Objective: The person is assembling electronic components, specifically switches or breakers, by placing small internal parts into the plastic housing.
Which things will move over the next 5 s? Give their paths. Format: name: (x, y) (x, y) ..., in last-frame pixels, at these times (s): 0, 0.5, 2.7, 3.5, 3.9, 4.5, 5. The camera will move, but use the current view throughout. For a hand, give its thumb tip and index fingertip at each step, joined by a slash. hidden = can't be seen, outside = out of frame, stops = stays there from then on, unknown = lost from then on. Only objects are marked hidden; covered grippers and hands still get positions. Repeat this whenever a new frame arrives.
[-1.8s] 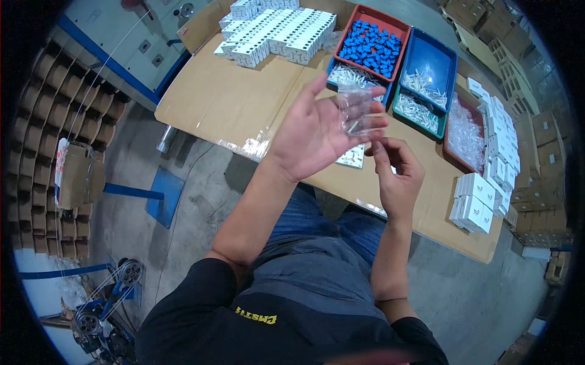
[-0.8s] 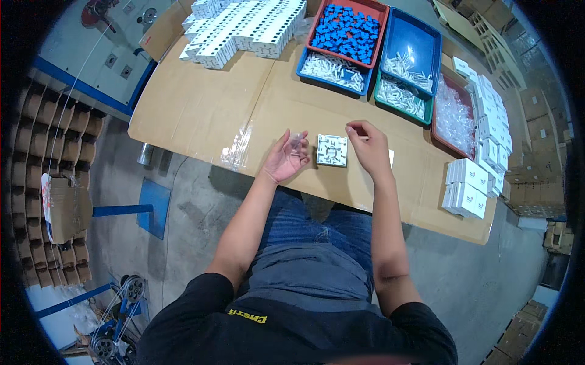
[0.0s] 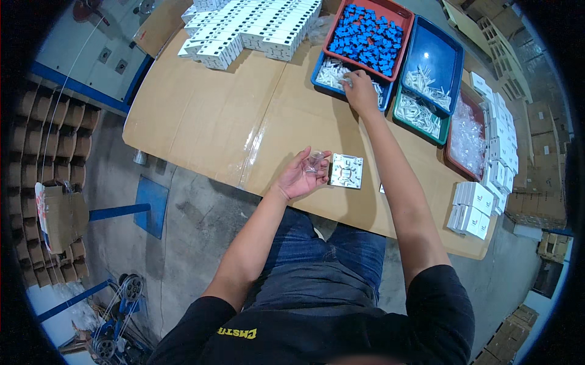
small clear plastic bag: (314, 164) (316, 163) (360, 190) (359, 193) (357, 193) (360, 195) (357, 190)
left hand: (307, 146)/(329, 153) (308, 146)/(331, 152) (344, 168)/(373, 175) (340, 166)/(370, 174) (342, 168)/(366, 171) (341, 169)/(370, 175) (340, 169)/(368, 177)
right hand: (344, 82)/(347, 74) (352, 80)/(351, 72) (387, 182)/(389, 171) (377, 188)/(372, 174) (362, 185)/(360, 174) (378, 183)/(358, 167) (369, 180)/(352, 172)

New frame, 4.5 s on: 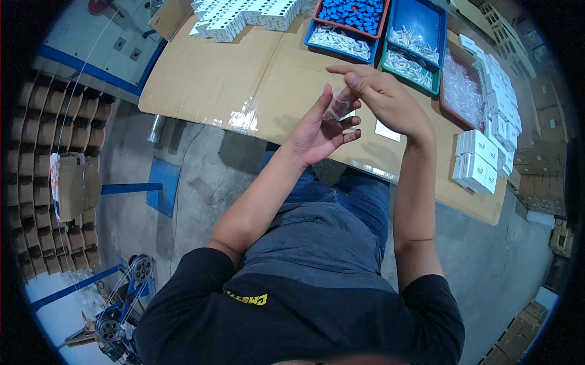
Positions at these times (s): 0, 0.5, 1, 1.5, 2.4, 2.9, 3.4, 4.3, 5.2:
small clear plastic bag: (339, 106) (339, 107) (321, 139) (326, 137) (333, 141) (336, 142) (340, 119) (347, 117) (347, 119)
small white plastic part: hidden hidden (320, 148) (323, 144) (329, 148) (331, 150) (337, 131) stops
thin white plastic pin: hidden hidden hidden hidden hidden (454, 50) (428, 106) (351, 118) (349, 121)
left hand: (320, 88)/(350, 94) (321, 91)/(350, 99) (308, 122)/(335, 128) (315, 121)/(341, 128) (323, 124)/(349, 133) (326, 124)/(353, 134) (324, 99)/(361, 107) (328, 95)/(360, 105) (330, 100)/(356, 109)
right hand: (344, 76)/(332, 80) (341, 85)/(332, 91) (411, 76)/(411, 73) (404, 69)/(405, 68) (414, 65)/(416, 78) (461, 54)/(447, 56) (441, 105)/(428, 93) (357, 97)/(352, 93) (349, 95)/(337, 99)

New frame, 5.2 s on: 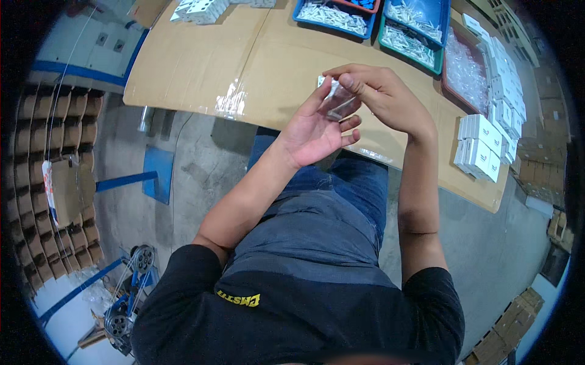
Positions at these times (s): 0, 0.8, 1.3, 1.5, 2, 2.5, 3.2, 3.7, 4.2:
small clear plastic bag: (340, 103) (322, 123) (323, 119) (325, 120) (330, 120) (333, 119) (335, 78) (327, 79) (332, 86)
small white plastic part: hidden hidden hidden hidden hidden (450, 10) (365, 55) (335, 68) hidden
left hand: (320, 82)/(350, 91) (313, 107)/(341, 117) (316, 103)/(342, 113) (319, 105)/(345, 115) (322, 104)/(348, 114) (322, 100)/(351, 108) (311, 56)/(358, 61) (305, 54)/(346, 62) (316, 61)/(349, 68)
right hand: (342, 77)/(329, 81) (394, 21)/(390, 13) (411, 15)/(409, 12) (415, 13)/(416, 11) (424, 7)/(424, 8) (457, 17)/(438, 2) (383, 55)/(376, 45) (346, 60)/(343, 53) (327, 58)/(337, 60)

